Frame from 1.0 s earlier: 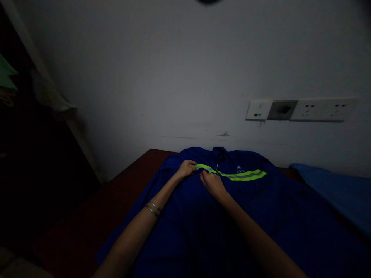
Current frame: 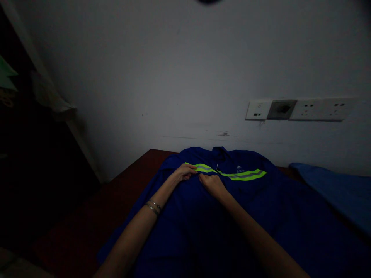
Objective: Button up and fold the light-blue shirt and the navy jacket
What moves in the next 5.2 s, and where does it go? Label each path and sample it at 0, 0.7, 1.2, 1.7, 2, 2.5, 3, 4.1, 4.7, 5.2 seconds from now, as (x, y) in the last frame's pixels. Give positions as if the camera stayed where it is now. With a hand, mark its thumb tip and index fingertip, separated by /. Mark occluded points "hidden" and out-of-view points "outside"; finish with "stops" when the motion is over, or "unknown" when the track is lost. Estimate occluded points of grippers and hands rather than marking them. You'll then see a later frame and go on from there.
left hand: (199, 173)/(198, 169) (199, 174)/(198, 169) (198, 173)/(196, 167) (199, 173)/(196, 166) (199, 173)/(196, 166) (199, 172)/(196, 168) (198, 175)/(197, 176) (198, 173)/(199, 175) stops

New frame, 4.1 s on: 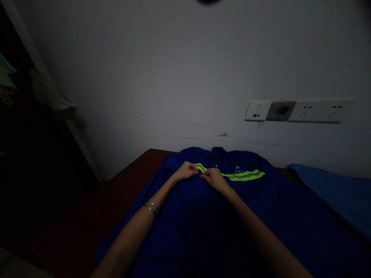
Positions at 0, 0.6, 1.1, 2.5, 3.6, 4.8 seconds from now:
navy jacket with neon stripes: (223, 217) (222, 216) (222, 217) (223, 217) (223, 217) (228, 227)
left hand: (197, 173)/(198, 175) (196, 172)/(198, 175) (197, 171)/(199, 173) (197, 172)/(197, 175) (191, 169)/(189, 170) (248, 191)/(244, 187)
right hand: (201, 176)/(201, 179) (202, 173)/(200, 173) (202, 173)/(200, 173) (203, 173)/(201, 174) (207, 171)/(204, 173) (271, 199)/(266, 194)

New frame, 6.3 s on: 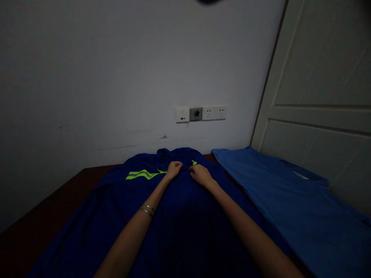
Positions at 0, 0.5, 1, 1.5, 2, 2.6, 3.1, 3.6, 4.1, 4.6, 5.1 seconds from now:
left hand: (182, 164)/(184, 167) (181, 166)/(182, 168) (181, 170)/(182, 168) (181, 168)/(183, 168) (183, 167)/(184, 168) (182, 166)/(184, 167) (183, 167)/(185, 167) (182, 167)/(177, 160) (183, 169)/(180, 162) (185, 170)/(183, 166) (184, 171)/(186, 167)
right hand: (193, 173)/(190, 172) (191, 178)/(186, 177) (190, 177)/(186, 177) (189, 175)/(188, 177) (187, 169)/(187, 170) stops

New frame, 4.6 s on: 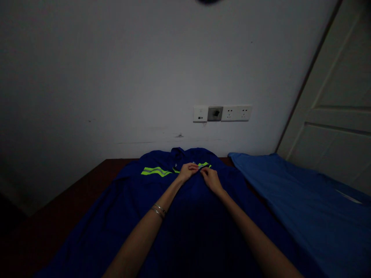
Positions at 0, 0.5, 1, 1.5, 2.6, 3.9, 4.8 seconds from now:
left hand: (200, 172)/(198, 167) (198, 173)/(200, 169) (198, 174)/(200, 173) stops

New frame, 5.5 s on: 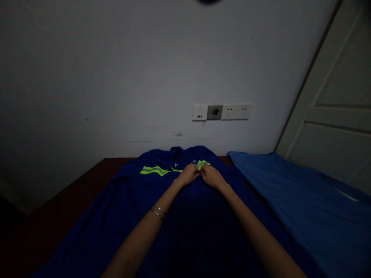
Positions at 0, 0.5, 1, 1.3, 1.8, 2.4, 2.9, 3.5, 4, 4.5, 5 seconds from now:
left hand: (200, 174)/(200, 175) (200, 174)/(198, 176) (200, 175)/(199, 178) (200, 175)/(199, 177) (202, 172)/(204, 168) (201, 170)/(200, 171) (200, 170)/(199, 173) (201, 170)/(200, 174) (200, 171)/(201, 170) (200, 168)/(204, 165) (200, 168)/(202, 170)

